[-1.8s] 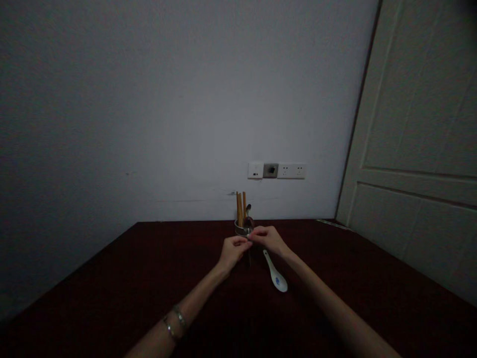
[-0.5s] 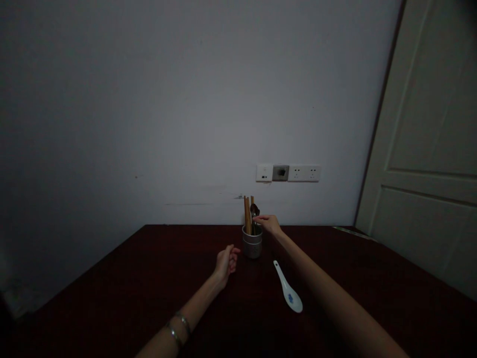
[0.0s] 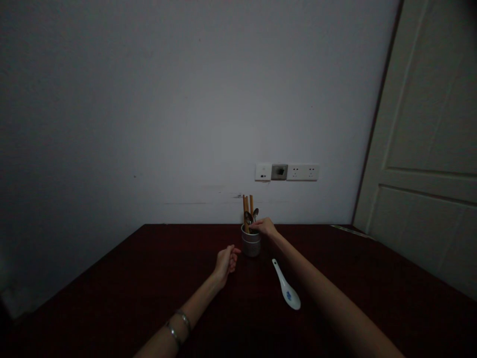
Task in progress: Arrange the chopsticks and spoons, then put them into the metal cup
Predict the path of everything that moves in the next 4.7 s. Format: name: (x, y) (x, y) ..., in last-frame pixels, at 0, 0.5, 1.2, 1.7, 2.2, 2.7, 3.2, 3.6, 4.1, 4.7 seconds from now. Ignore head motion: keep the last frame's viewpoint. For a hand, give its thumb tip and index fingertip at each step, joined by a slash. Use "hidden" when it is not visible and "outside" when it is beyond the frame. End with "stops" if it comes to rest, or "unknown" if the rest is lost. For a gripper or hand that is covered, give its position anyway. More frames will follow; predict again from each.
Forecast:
white ceramic spoon: (287, 288) (287, 288) (287, 288) (287, 288) (287, 288) (288, 286) (288, 286) (286, 282) (261, 263) (255, 261)
left hand: (235, 245)/(239, 253) (236, 246)/(240, 254) (237, 246)/(240, 255) (242, 250)/(244, 260) (253, 256)/(254, 266) (280, 258)/(276, 266) (281, 257)/(276, 267) (278, 253)/(273, 264) (253, 235)/(249, 245) (247, 235)/(243, 245)

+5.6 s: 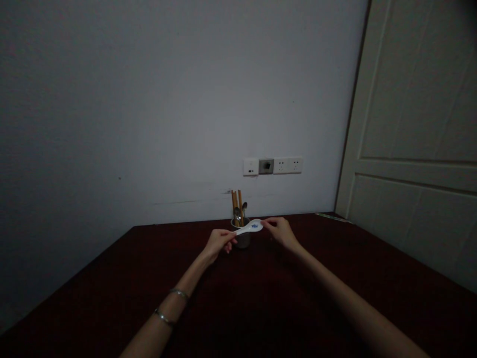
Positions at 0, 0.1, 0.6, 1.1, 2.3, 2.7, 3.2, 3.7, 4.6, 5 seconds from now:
white ceramic spoon: (250, 228) (250, 226) (247, 228) (241, 202) (235, 223) stops
left hand: (237, 233)/(237, 241) (242, 239)/(241, 247) (253, 248)/(253, 255) (253, 262)/(250, 270) (252, 262)/(251, 270) (252, 262)/(251, 270) (245, 250)/(242, 260) (232, 246)/(227, 235) (232, 249)/(229, 234) (220, 248)/(220, 236)
right hand: (262, 222)/(260, 225) (260, 215)/(258, 219) (246, 213)/(245, 216) (242, 188)/(243, 190) (235, 218)/(236, 220) (236, 219)/(237, 219) (258, 218)/(255, 216) (257, 241)/(253, 231) (257, 245)/(250, 236) (265, 246)/(260, 236)

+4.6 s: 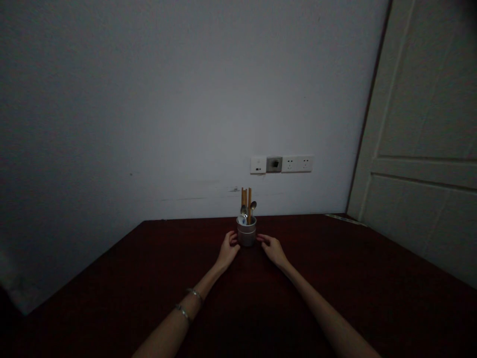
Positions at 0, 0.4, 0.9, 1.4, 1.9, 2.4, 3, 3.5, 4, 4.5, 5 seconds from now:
metal cup: (247, 233) (247, 233) (247, 233) (247, 233) (247, 233) (247, 233) (248, 231) (248, 231) (246, 230) (206, 230) (159, 245)
white ceramic spoon: (242, 221) (242, 221) (242, 221) (242, 221) (242, 221) (242, 221) (242, 221) (243, 219) (241, 220) (200, 220) (153, 233)
short metal spoon: (244, 211) (244, 211) (244, 211) (244, 211) (244, 211) (244, 211) (244, 211) (244, 211) (242, 210) (201, 209) (155, 222)
long metal spoon: (253, 207) (253, 207) (253, 207) (253, 207) (253, 207) (253, 207) (253, 207) (253, 206) (251, 205) (211, 204) (168, 215)
bunch of wooden chopsticks: (247, 204) (247, 204) (247, 204) (247, 204) (247, 204) (247, 204) (247, 204) (247, 203) (245, 203) (204, 201) (158, 213)
left hand: (238, 246)/(236, 232) (226, 245)/(226, 234) (227, 247)/(227, 241) (227, 247)/(226, 241) (227, 247)/(226, 241) (231, 244)/(225, 231) (251, 230)/(237, 216) (252, 229)/(244, 218) (252, 228)/(243, 218) (210, 226)/(204, 219) (164, 240)/(156, 231)
right hand: (263, 244)/(257, 234) (272, 245)/(267, 235) (276, 245)/(274, 241) stops

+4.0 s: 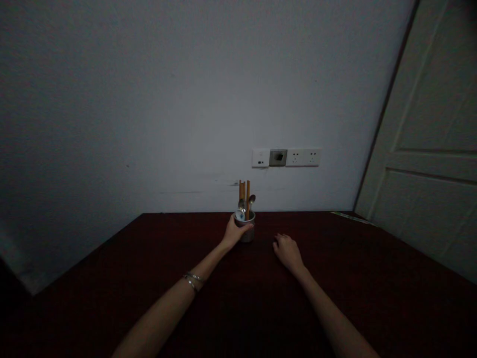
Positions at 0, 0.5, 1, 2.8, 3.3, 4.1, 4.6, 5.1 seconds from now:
metal cup: (245, 227) (203, 226) (155, 240) (154, 245) stops
white ceramic spoon: (240, 216) (198, 215) (148, 228) (144, 236) stops
short metal spoon: (241, 206) (198, 204) (150, 216) (148, 224) stops
long metal spoon: (252, 201) (209, 198) (164, 209) (160, 216) stops
bunch of wooden chopsticks: (245, 198) (202, 195) (155, 206) (151, 214) stops
left hand: (252, 225)/(242, 213) (207, 221)/(201, 213) (159, 235)/(151, 225) (155, 249)/(142, 228) unknown
right hand: (276, 243)/(275, 240) (276, 243)/(275, 240) (276, 244)/(276, 240) (276, 245)/(277, 240) (274, 243)/(275, 243) (187, 206)/(187, 211) (168, 217)/(168, 221) (161, 220)/(161, 224)

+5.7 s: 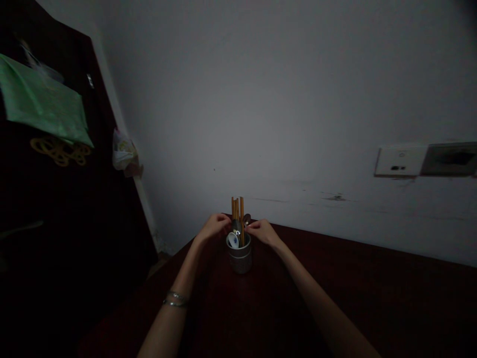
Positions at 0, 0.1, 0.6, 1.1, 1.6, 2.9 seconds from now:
long metal spoon: (247, 222) (247, 221) (247, 220) (265, 207) (276, 235) (269, 254)
left hand: (229, 222)/(231, 223) (231, 227)/(232, 230) (229, 233)/(230, 228) (230, 236)/(230, 232) (230, 236)/(231, 235) (234, 234)/(233, 235)
right hand: (246, 229)/(245, 233) (246, 229)/(246, 233) (247, 224)/(246, 226) (268, 201)/(266, 203) (276, 227)/(280, 231) (250, 237)/(245, 229)

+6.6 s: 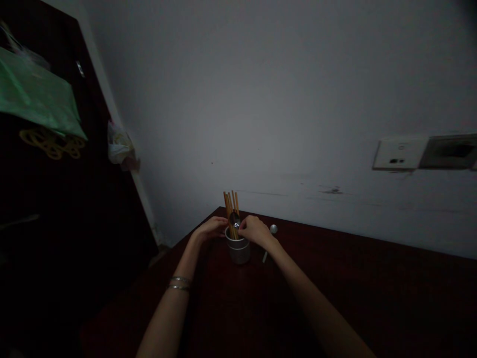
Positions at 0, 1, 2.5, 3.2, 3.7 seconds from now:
short metal spoon: (236, 222) (234, 216) (256, 248) stops
right hand: (240, 232)/(241, 231) (237, 228)/(238, 230) (253, 236)/(252, 238) (250, 220)/(248, 222) (237, 220)/(237, 216)

